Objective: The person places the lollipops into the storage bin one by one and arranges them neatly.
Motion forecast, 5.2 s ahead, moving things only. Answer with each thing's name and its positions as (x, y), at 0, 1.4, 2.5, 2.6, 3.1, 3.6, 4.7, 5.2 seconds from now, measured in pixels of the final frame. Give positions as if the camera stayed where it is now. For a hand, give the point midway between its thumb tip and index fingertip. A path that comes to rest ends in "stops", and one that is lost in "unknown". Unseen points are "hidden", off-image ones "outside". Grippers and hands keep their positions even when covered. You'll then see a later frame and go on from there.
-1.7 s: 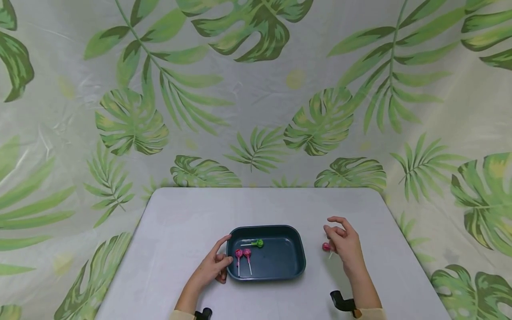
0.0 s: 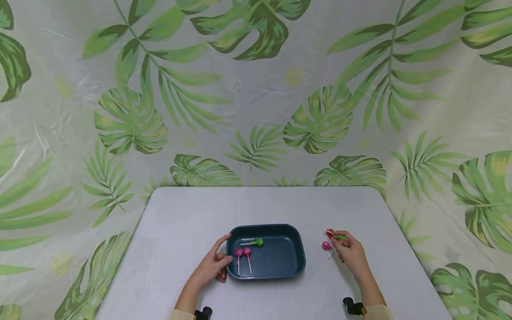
pink lollipop: (326, 246) (326, 249) (322, 241) (320, 240) (310, 235) (293, 234) (266, 243) (260, 247)
right hand: (334, 236) (329, 248) (324, 239) (322, 238) (312, 233) (295, 232) (269, 241) (263, 245)

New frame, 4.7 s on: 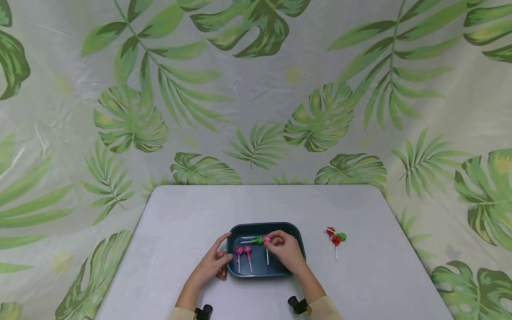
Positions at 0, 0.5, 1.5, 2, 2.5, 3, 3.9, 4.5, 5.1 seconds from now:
pink lollipop: (266, 242) (260, 246) (254, 249) stops
right hand: (269, 239) (264, 244) (258, 247) (258, 249) (260, 248) (263, 244) (290, 228) (315, 224) (336, 221)

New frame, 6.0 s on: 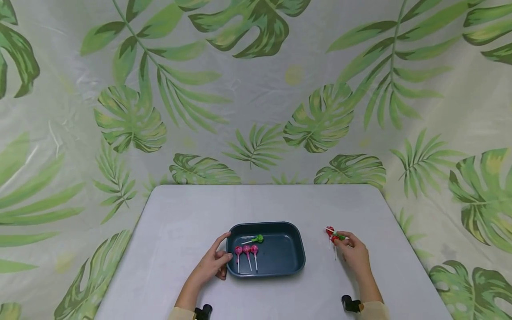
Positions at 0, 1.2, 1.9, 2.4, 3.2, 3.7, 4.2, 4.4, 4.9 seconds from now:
red lollipop: (335, 241) (336, 242) (333, 233) (316, 227) (279, 234) (271, 239) (264, 246) (263, 248) (263, 251)
right hand: (339, 235) (339, 238) (334, 228) (317, 223) (281, 232) (272, 235) (266, 243) (265, 245) (265, 249)

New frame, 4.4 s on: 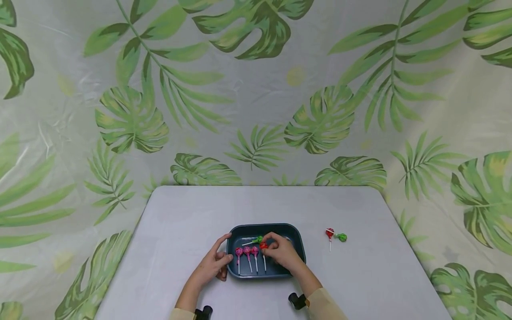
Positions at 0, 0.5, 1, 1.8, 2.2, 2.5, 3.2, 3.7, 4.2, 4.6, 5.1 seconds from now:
right hand: (265, 245) (265, 250) (265, 252) (270, 241) (288, 228) (306, 224) (330, 220) (347, 223) (349, 230) (347, 232) (343, 234)

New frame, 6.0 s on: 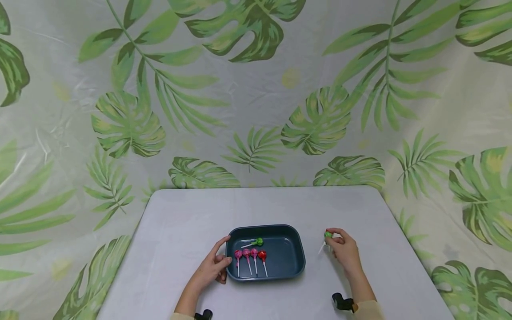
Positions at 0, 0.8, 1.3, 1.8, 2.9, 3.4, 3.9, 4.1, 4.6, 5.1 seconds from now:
green lollipop: (327, 236) (301, 237) (285, 240) (275, 243) (267, 252) stops
right hand: (329, 233) (303, 233) (286, 237) (276, 240) (268, 249) (268, 251) (269, 253) (269, 253) (270, 246) (285, 234)

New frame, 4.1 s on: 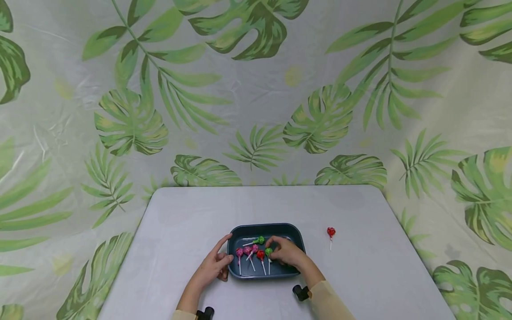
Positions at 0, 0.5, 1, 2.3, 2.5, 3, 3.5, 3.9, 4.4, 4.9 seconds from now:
right hand: (270, 252) (271, 245) (287, 232) (330, 226) (332, 228) (333, 230) (332, 230) (332, 232) (332, 233) (330, 230)

